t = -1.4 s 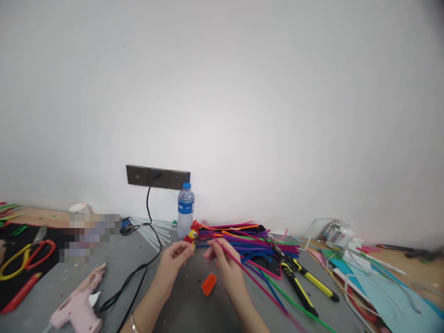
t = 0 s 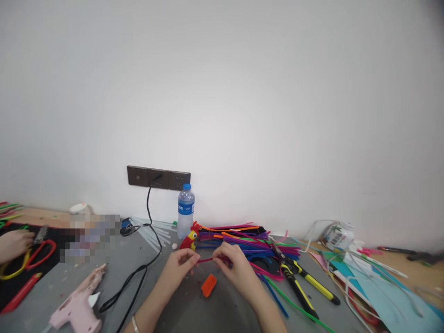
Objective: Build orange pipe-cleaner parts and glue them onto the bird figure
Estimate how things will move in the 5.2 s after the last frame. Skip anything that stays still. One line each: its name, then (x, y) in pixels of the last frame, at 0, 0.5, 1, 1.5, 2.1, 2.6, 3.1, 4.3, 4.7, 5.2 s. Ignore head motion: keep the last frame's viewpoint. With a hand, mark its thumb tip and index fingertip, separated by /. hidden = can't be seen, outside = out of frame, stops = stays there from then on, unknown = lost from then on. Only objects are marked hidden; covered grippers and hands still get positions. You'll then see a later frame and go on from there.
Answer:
magenta pipe cleaner: (207, 260) (204, 249) (217, 247) (238, 249) (225, 263) (221, 251) (215, 250) (221, 247) (211, 251) (208, 251)
left hand: (203, 255)/(200, 264) (192, 246)/(193, 251) (216, 284)/(213, 297) (197, 252)/(199, 253) (195, 251)/(193, 258) (203, 257)/(201, 263) (204, 260)/(201, 268) (205, 274)/(207, 278) (195, 248)/(197, 249) (211, 287)/(208, 293)
right hand: (216, 258)/(213, 263) (214, 248)/(209, 255) (212, 248)/(212, 267) (221, 242)/(216, 247) (206, 256)/(205, 259) (213, 250)/(214, 253) (210, 249)/(209, 251) (209, 251)/(211, 257) (213, 249)/(217, 255) (205, 258)/(213, 263)

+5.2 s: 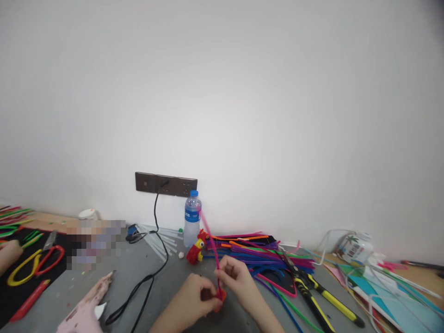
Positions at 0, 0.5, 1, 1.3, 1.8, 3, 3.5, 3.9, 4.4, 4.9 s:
magenta pipe cleaner: (216, 260) (222, 261) (226, 260) (219, 261) (222, 264) (222, 264) (227, 271) (225, 268) (221, 271) (219, 258)
left hand: (220, 299)/(217, 306) (206, 259)/(206, 259) (218, 287)/(215, 294) (215, 292)/(216, 294) (205, 257)/(203, 260) (215, 268)/(211, 272) (217, 273)/(213, 280) (217, 274)/(211, 279) (224, 298)/(209, 280) (206, 257)/(208, 264)
right hand: (214, 267)/(223, 273) (225, 257)/(230, 263) (219, 260)/(226, 266) (215, 261)/(223, 267) (219, 259)/(226, 264) (218, 267)/(220, 270) (218, 272)/(223, 275) (219, 268)/(221, 270) (215, 280)/(215, 277) (222, 260)/(227, 263)

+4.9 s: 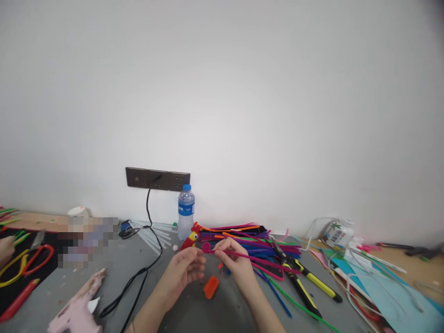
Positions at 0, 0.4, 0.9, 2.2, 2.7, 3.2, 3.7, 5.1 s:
magenta pipe cleaner: (212, 250) (212, 261) (206, 267) (211, 267) (220, 239) (206, 255) (209, 255) (209, 260)
folded orange pipe-cleaner piece: (211, 287) (211, 287) (211, 287) (211, 287) (209, 274) (202, 260) (205, 262) (205, 265)
left hand: (199, 250)/(201, 256) (205, 260)/(202, 264) (219, 299)/(210, 301) (213, 283)/(209, 281) (210, 279)/(212, 274) (203, 260)/(203, 253) (204, 263)/(203, 242) (204, 265)/(207, 260)
right hand: (214, 251)/(219, 254) (207, 261)/(211, 264) (204, 275)/(202, 277) (214, 254)/(213, 253) (233, 239)/(232, 239) (219, 249)/(219, 251) (219, 248)/(221, 250) (216, 249)/(216, 244)

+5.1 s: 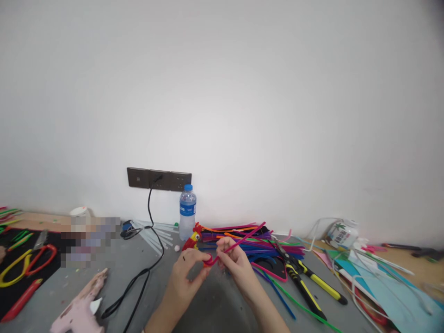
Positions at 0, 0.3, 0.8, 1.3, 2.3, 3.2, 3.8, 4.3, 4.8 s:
magenta pipe cleaner: (211, 261) (214, 263) (212, 257) (210, 256) (215, 260) (210, 259) (204, 267) (207, 263) (207, 263)
folded orange pipe-cleaner piece: (207, 265) (211, 273) (208, 266) (206, 266) (207, 260) (207, 279) stops
left hand: (206, 266)/(210, 261) (211, 271)/(213, 265) (207, 264)/(209, 257) (204, 262)/(209, 254) (205, 263)/(205, 251) (202, 257)/(209, 264) (207, 261)/(198, 256) (202, 252)/(202, 260) (206, 256)/(204, 265)
right hand: (218, 249)/(218, 245) (216, 250)/(219, 248) (218, 246)/(219, 259) (216, 256)/(214, 253) (213, 257)/(209, 255) (216, 253)/(212, 251) (204, 268)/(200, 261) (209, 262)/(203, 260) (209, 261)/(204, 260)

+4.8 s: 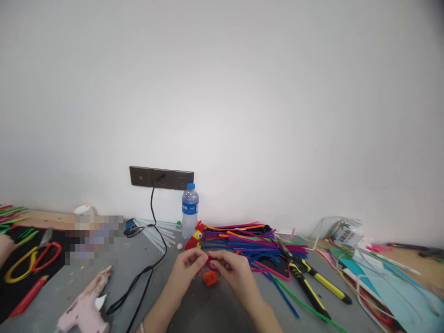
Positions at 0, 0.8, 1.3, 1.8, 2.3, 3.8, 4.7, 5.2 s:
magenta pipe cleaner: (210, 262) (223, 251) (223, 253) (214, 270) (219, 264) hidden hidden (213, 265)
folded orange pipe-cleaner piece: (211, 277) (213, 276) (207, 258) (210, 261) (212, 257) (189, 278) (216, 248) (199, 248)
left hand: (209, 255)/(207, 264) (216, 280)/(216, 277) (211, 257)/(208, 254) (212, 258)/(210, 256) (193, 244)/(195, 243) (195, 244)/(192, 259) (207, 253)/(207, 246) (206, 254)/(203, 249)
right hand: (212, 259)/(207, 258) (223, 248)/(221, 243) (222, 250)/(220, 249) (210, 266)/(212, 260) (216, 261)/(216, 253) (198, 281)/(187, 272) (215, 253)/(214, 250) (206, 264)/(200, 246)

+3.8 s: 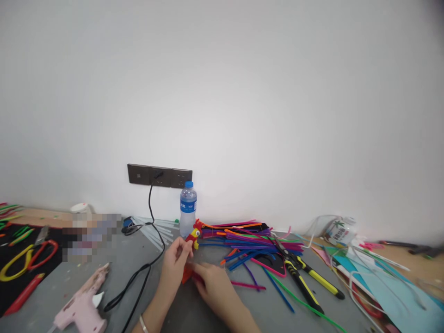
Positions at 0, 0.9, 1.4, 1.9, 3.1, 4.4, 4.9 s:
magenta pipe cleaner: hidden hidden (211, 262) (232, 250) (232, 251) (222, 257) (223, 257)
folded orange pipe-cleaner piece: (187, 275) (213, 245) (196, 246) (196, 245) (197, 246) (202, 246) (203, 249)
left hand: (193, 242)/(190, 257) (204, 250)/(204, 243) (203, 251)/(201, 246) (201, 250)/(201, 242) (201, 252)/(201, 243) (204, 252)/(206, 245) (206, 254)/(208, 250)
right hand: (196, 278)/(185, 269) (212, 250)/(211, 247) (203, 261)/(198, 243) (221, 242)/(216, 241) (215, 248)/(219, 258) (206, 257)/(205, 252) (208, 257)/(211, 262)

